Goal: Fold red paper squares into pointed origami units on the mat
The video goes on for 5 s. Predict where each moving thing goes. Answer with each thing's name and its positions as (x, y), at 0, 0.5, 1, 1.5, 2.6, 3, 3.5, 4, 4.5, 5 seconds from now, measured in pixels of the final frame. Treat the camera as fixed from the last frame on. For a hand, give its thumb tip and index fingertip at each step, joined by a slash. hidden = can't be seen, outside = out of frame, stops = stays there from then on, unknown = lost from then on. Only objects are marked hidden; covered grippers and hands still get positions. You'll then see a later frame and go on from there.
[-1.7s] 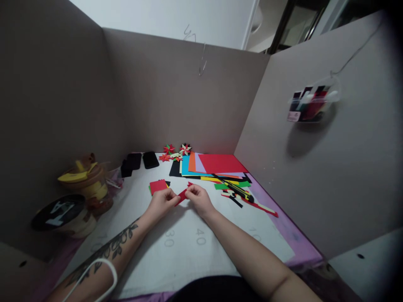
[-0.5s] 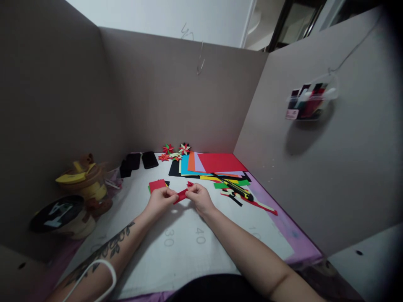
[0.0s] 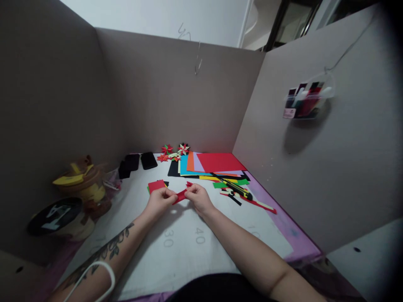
left hand: (177, 196)/(174, 199) (177, 197)/(174, 200) (177, 193)/(175, 195) (176, 192)/(171, 196) (177, 200)/(180, 203) (178, 198)/(178, 202) (182, 201)/(181, 193) (179, 201)/(178, 195) (180, 199)/(179, 190) (179, 200)/(178, 187)
right hand: (186, 194)/(191, 194) (186, 194)/(189, 187) (189, 189)/(192, 184) (189, 190)/(193, 185) (188, 191)/(192, 183) (184, 195)/(188, 185) (182, 198)/(186, 190) (190, 186)/(195, 181) (183, 196)/(187, 199) (188, 190)/(191, 193)

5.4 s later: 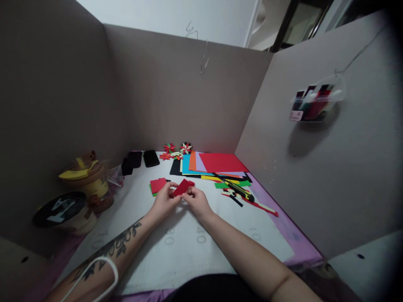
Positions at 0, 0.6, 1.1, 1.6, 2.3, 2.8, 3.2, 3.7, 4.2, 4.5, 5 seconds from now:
red origami paper square: (183, 188) (184, 189) (183, 190) (181, 191) (182, 191) (184, 192) (188, 189) (188, 197) (179, 190) (181, 193) (175, 201)
left hand: (182, 196)/(179, 187) (182, 197)/(179, 190) (177, 197)/(177, 191) (176, 197)/(177, 191) (173, 198)/(176, 192) (177, 203)/(178, 190) (177, 196)/(174, 187) (180, 199)/(177, 195) (173, 189)/(170, 190) (177, 191)/(173, 187) (168, 199)/(165, 193)
right hand: (183, 194)/(185, 196) (192, 187)/(194, 190) (194, 186)/(193, 185) (192, 188)/(191, 187) (190, 189)/(186, 190) (189, 187)/(186, 194) (196, 189)/(188, 187) (193, 193)/(184, 193) (182, 185)/(175, 188) (184, 188)/(177, 190) (180, 208)/(177, 210)

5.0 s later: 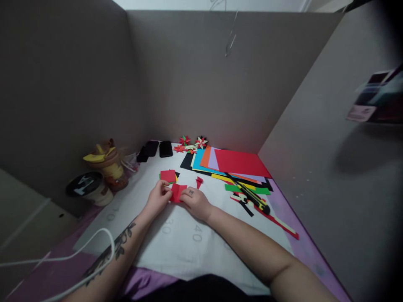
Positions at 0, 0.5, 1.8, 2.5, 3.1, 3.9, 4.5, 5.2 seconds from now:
red origami paper square: (178, 194) (186, 197) stops
left hand: (171, 191)/(170, 185) (181, 212)/(188, 207) (182, 214)/(188, 208) (184, 215)/(190, 208) (183, 218)/(189, 214) (181, 199)/(183, 200) (185, 199)/(182, 203) (181, 199)/(180, 201)
right hand: (180, 202)/(177, 203) (191, 203)/(189, 204) (191, 194)/(191, 198) (191, 195)/(191, 198) (195, 194)/(192, 191) (193, 203)/(185, 201) stops

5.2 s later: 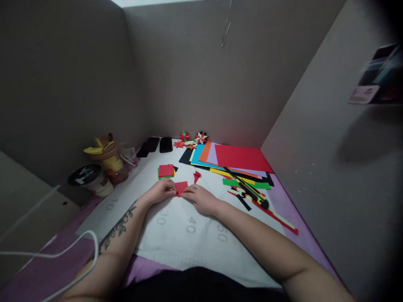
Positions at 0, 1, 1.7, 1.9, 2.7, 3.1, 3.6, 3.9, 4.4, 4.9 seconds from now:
red origami paper square: (181, 188) (182, 188) (182, 188) (182, 188) (181, 187) (180, 188) (184, 190) (189, 193) (188, 184) (190, 182)
left hand: (177, 192)/(176, 194) (179, 188)/(177, 191) (179, 187)/(177, 190) (179, 188)/(177, 191) (174, 188)/(175, 186) (172, 188)/(174, 185) (171, 183)/(174, 179) (185, 188)/(183, 185) (181, 184)/(181, 182) (185, 187)/(184, 186)
right hand: (189, 199)/(180, 197) (189, 200)/(181, 198) (189, 200)/(180, 197) (188, 200)/(180, 198) (180, 203)/(176, 193) (187, 202)/(184, 202) (191, 193)/(186, 192) (194, 190)/(191, 184) (196, 190)/(187, 184) (194, 184)/(194, 184)

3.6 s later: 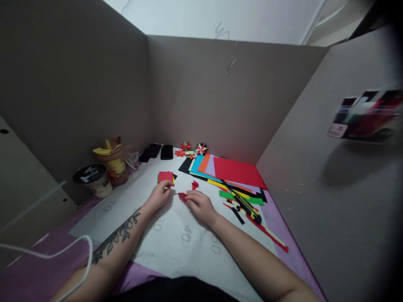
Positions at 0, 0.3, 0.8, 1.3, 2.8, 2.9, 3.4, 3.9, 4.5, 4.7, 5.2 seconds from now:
red origami paper square: (183, 197) (187, 201) (187, 192) (190, 190) (189, 196) (192, 194) (190, 196) (195, 186) (190, 185) stops
left hand: (171, 189)/(174, 186) (184, 195)/(182, 193) (180, 192)/(181, 189) (184, 194)/(183, 193) (184, 197)/(182, 194) (183, 196)/(182, 192) (184, 196)/(183, 199) (191, 190)/(190, 193) (182, 188)/(182, 189) stops
right hand: (189, 201)/(184, 200) (192, 198)/(189, 192) (194, 198)/(186, 192) (193, 192)/(193, 192) (193, 193)/(193, 196) (196, 191)/(195, 194) (195, 191)/(194, 195) (191, 189)/(191, 190) (204, 185)/(202, 187) stops

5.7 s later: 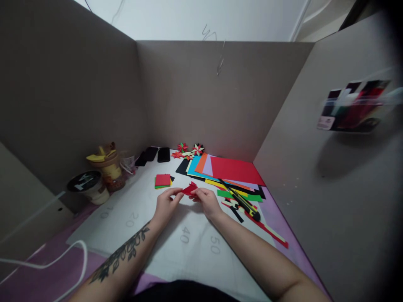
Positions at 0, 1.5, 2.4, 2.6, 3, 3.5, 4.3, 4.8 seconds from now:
red origami paper square: (190, 191) (183, 198) stops
left hand: (182, 193)/(183, 191) (178, 212)/(189, 209) (179, 214)/(186, 212) (181, 214)/(187, 212) (182, 214)/(187, 212) (181, 215)/(185, 215) (184, 218)/(186, 218) (183, 222)/(186, 221)
right hand: (197, 189)/(192, 193) (187, 204)/(185, 206) (188, 198)/(187, 201) (188, 199)/(188, 201) (188, 197)/(189, 200) (188, 197)/(189, 201) (189, 196)/(191, 193) (191, 206)/(184, 205)

